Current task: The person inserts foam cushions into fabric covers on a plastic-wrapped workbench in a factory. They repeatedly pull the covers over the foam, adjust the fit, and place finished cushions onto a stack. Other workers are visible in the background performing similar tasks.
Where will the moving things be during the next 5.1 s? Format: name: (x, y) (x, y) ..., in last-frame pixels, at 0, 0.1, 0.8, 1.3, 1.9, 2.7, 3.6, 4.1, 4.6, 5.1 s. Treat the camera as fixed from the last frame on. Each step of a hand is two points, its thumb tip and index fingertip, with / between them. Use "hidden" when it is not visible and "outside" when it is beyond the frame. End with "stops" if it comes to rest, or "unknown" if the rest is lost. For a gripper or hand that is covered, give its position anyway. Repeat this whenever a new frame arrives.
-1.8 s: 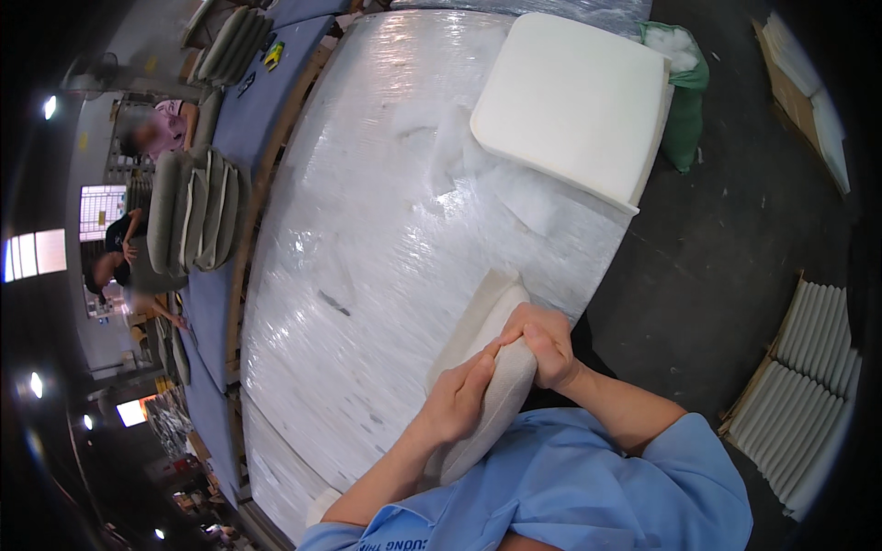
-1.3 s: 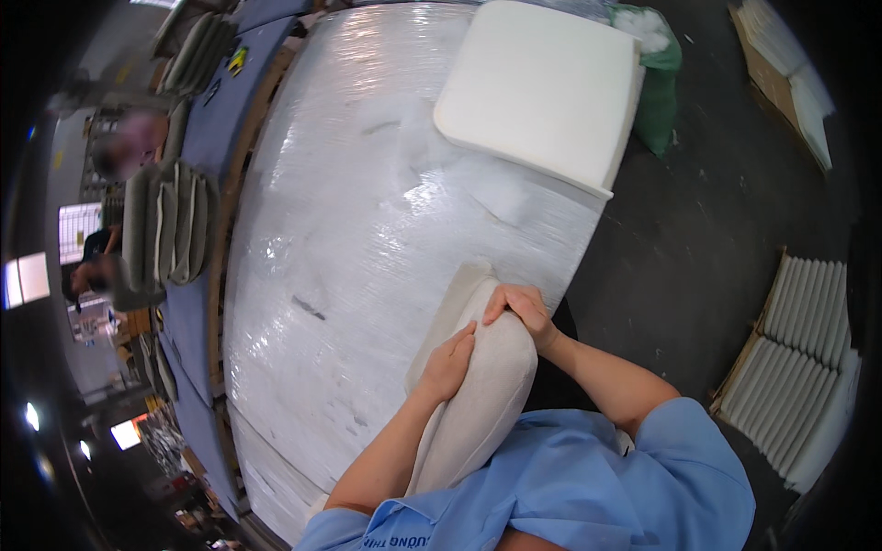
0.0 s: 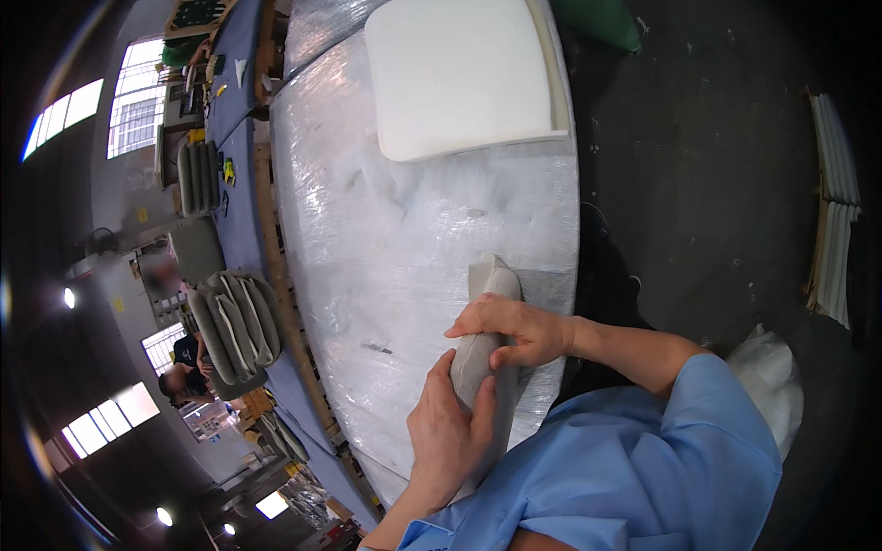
light grey fabric-covered cushion: (489, 375) (490, 377) (482, 381) (503, 376) (526, 381) (564, 370) (579, 368) (571, 369) (566, 358) (563, 361)
left hand: (491, 382)/(450, 354) (485, 380)/(453, 357) (447, 368)/(464, 356) (484, 370)/(497, 356) (500, 342)/(508, 337) (502, 320)/(482, 309) (490, 307)/(488, 305) (490, 302)/(491, 303) (478, 299)/(479, 303) (483, 298)/(483, 300)
right hand: (496, 374)/(455, 338) (490, 373)/(459, 342) (454, 330)/(474, 337) (519, 345)/(508, 361) (510, 293)/(516, 313) (494, 272)/(487, 267) (482, 285)/(495, 290) (477, 280)/(490, 278) (477, 290)/(493, 287) (479, 280)/(490, 275)

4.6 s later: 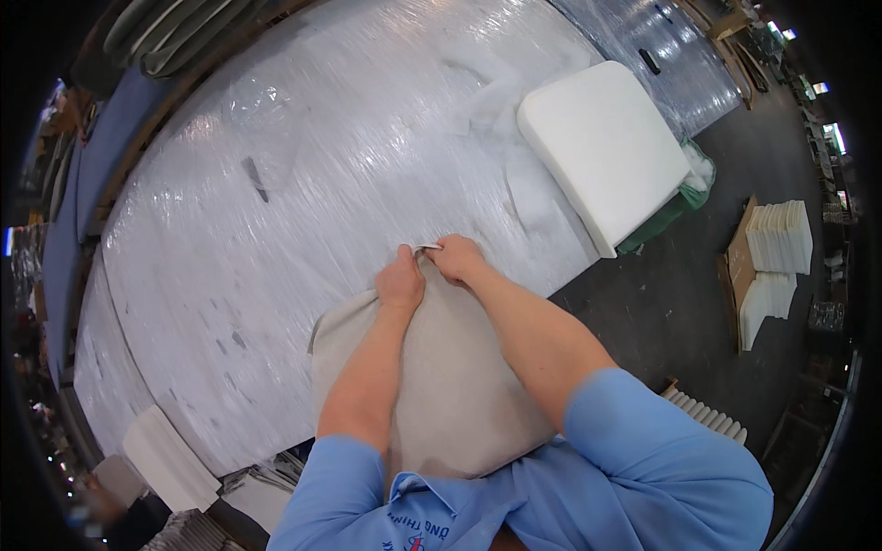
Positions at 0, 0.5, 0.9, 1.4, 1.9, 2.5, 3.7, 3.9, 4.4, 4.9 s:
light grey fabric-covered cushion: (441, 372) (438, 373) (441, 377) (440, 382) (442, 387) (412, 369) (414, 322) (404, 296) (412, 269) (426, 234)
left hand: (414, 257)/(407, 259) (419, 260)/(413, 261) (420, 264)/(414, 265) (420, 261)/(415, 262) (418, 256)/(413, 257) (323, 375)/(321, 357) (461, 321)/(436, 256) (277, 346)/(206, 263) (379, 402)/(340, 349) (439, 301)/(389, 216)
right hand: (430, 251)/(436, 262) (434, 245)/(439, 250) (432, 245)/(439, 252) (433, 249)/(440, 257) (433, 252)/(442, 257) (575, 296)/(558, 299) (466, 247)/(447, 252) (505, 171)/(504, 160) (459, 79)/(420, 85) (463, 71)/(445, 59)

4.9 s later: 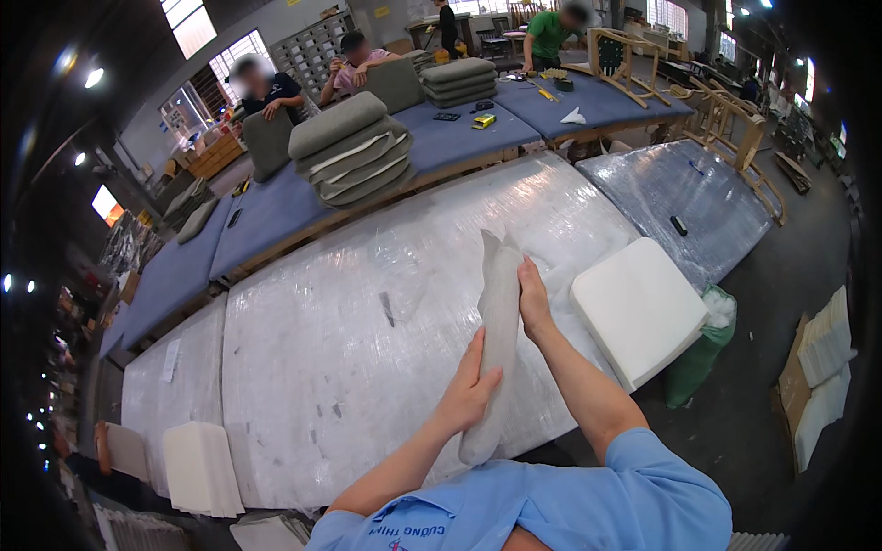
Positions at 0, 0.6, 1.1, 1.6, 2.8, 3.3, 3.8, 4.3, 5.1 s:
light grey fabric-covered cushion: (496, 344) (500, 338) (512, 339) (509, 339) (525, 340) (515, 347) (509, 345) (500, 344) (512, 328)
left hand: (496, 370)/(480, 329) (506, 273)/(490, 254) (483, 261)/(465, 242) (486, 250)/(490, 243) (494, 231)/(510, 250) (484, 229)/(495, 247) (471, 234)/(480, 245) (459, 237)/(474, 243) (471, 228)/(473, 234)
right hand: (523, 262)/(517, 253) (505, 220)/(514, 228) (514, 234)/(519, 240) (513, 229)/(512, 236) (500, 205)/(510, 223) (506, 205)/(512, 228) (484, 206)/(489, 227) (465, 211)/(472, 226) (495, 208)/(484, 228)

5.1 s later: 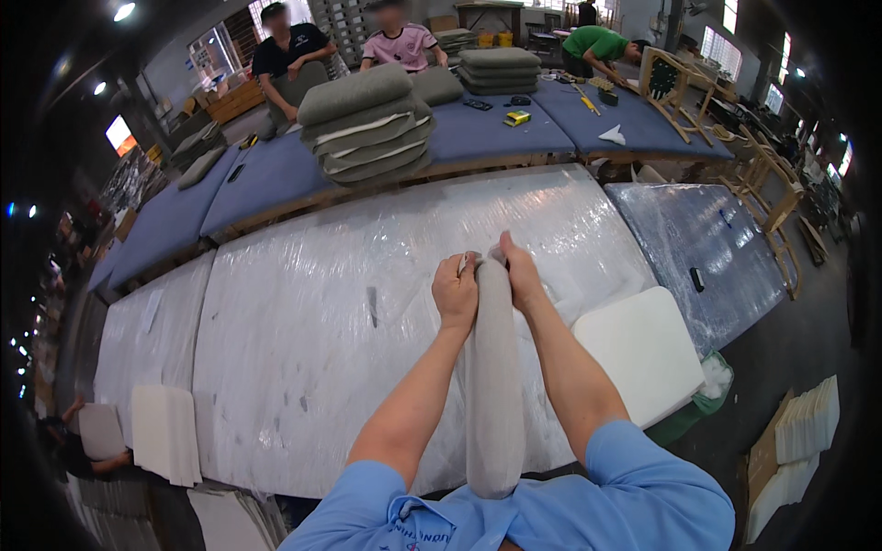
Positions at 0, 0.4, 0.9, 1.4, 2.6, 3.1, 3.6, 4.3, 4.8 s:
light grey fabric-covered cushion: (493, 372) (490, 370) (489, 362) (486, 365) (505, 349) (470, 319) (482, 327) (448, 430) (454, 447)
left hand: (470, 251)/(471, 256) (489, 232)/(483, 254) (479, 228)/(482, 245) (449, 230)/(468, 236) (519, 462)/(489, 391) (477, 375)/(441, 327) (444, 390)/(410, 365) (445, 452)/(414, 419) (368, 476)/(372, 470)
right hand: (503, 231)/(486, 251) (501, 251)/(481, 261) (502, 238)/(493, 249) (460, 240)/(475, 250) (532, 222)/(530, 226) (482, 251)/(477, 252) (544, 250)/(528, 258) (541, 351)/(523, 358) (564, 360)/(550, 375)

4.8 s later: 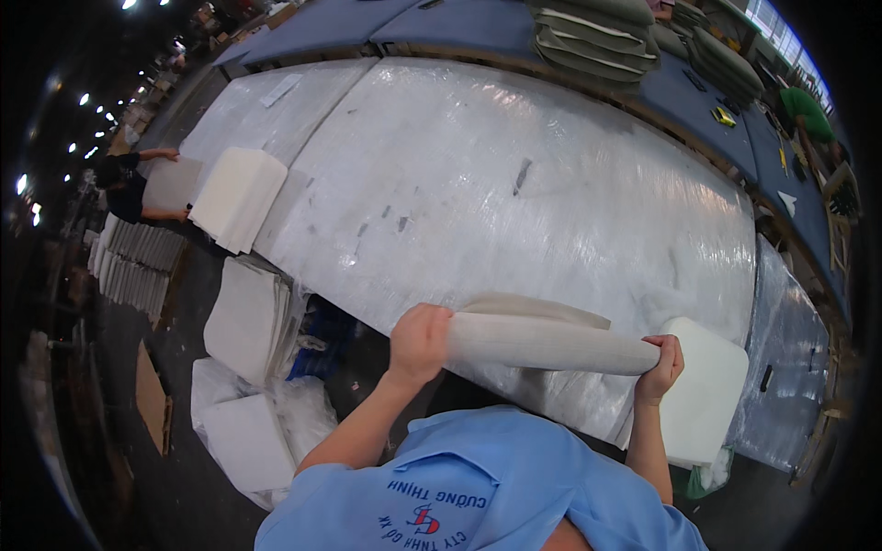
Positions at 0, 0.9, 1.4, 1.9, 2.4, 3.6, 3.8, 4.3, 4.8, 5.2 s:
light grey fabric-covered cushion: (540, 342) (528, 385) (527, 396) (512, 392) (523, 391) (513, 385) (513, 384) (519, 384) (524, 388) (522, 394)
left hand: (446, 318)/(449, 316) (462, 350)/(444, 338) (467, 336)/(454, 325) (470, 333)/(453, 307) (534, 317)/(528, 308) (494, 309)/(487, 307) (488, 306)/(484, 306) (490, 307)/(488, 293) (468, 337)/(461, 354) (474, 319)/(461, 339)
right hand: (670, 337)/(650, 340) (592, 348)/(606, 381) (588, 334)/(602, 359) (567, 320)/(570, 312) (558, 313)/(564, 315) (580, 315)/(580, 314) (577, 313)/(579, 313) (578, 312)/(584, 307) (580, 348)/(608, 355) (590, 332)/(603, 352)

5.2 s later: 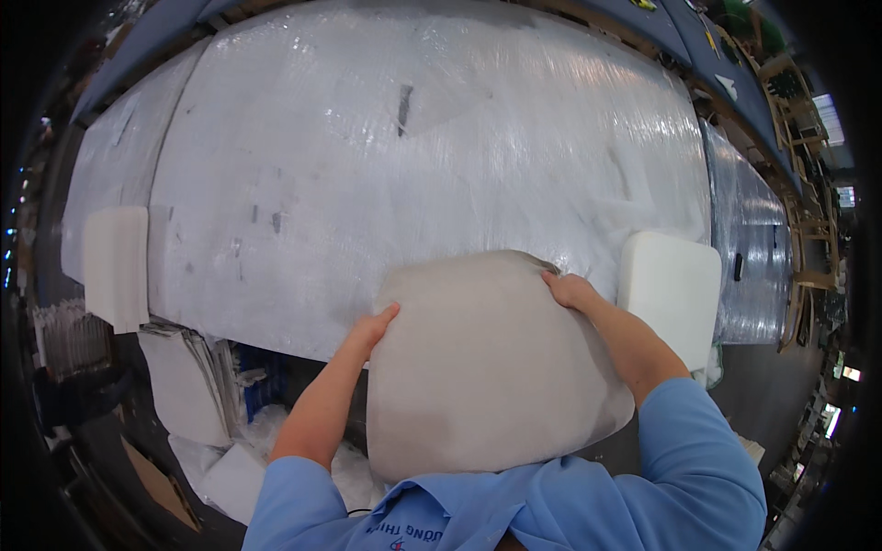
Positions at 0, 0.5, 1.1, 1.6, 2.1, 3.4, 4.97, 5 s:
light grey fabric-covered cushion: (485, 365) (485, 338) (516, 366) (521, 318) (539, 327) (337, 374) (438, 320) (437, 321)
left hand: (399, 302)/(393, 323) (557, 420)/(580, 403) (434, 485)/(432, 430) (477, 361)/(491, 303) (492, 370)/(487, 300) (287, 471)/(235, 453) (418, 323)/(435, 248) (416, 326)/(436, 250)
right hand: (540, 273)/(560, 286) (603, 311)/(595, 308) (664, 308)/(629, 300) (658, 252)/(616, 253) (658, 281)/(612, 261) (523, 185)/(502, 150) (443, 393)/(488, 322) (441, 391)/(491, 319)

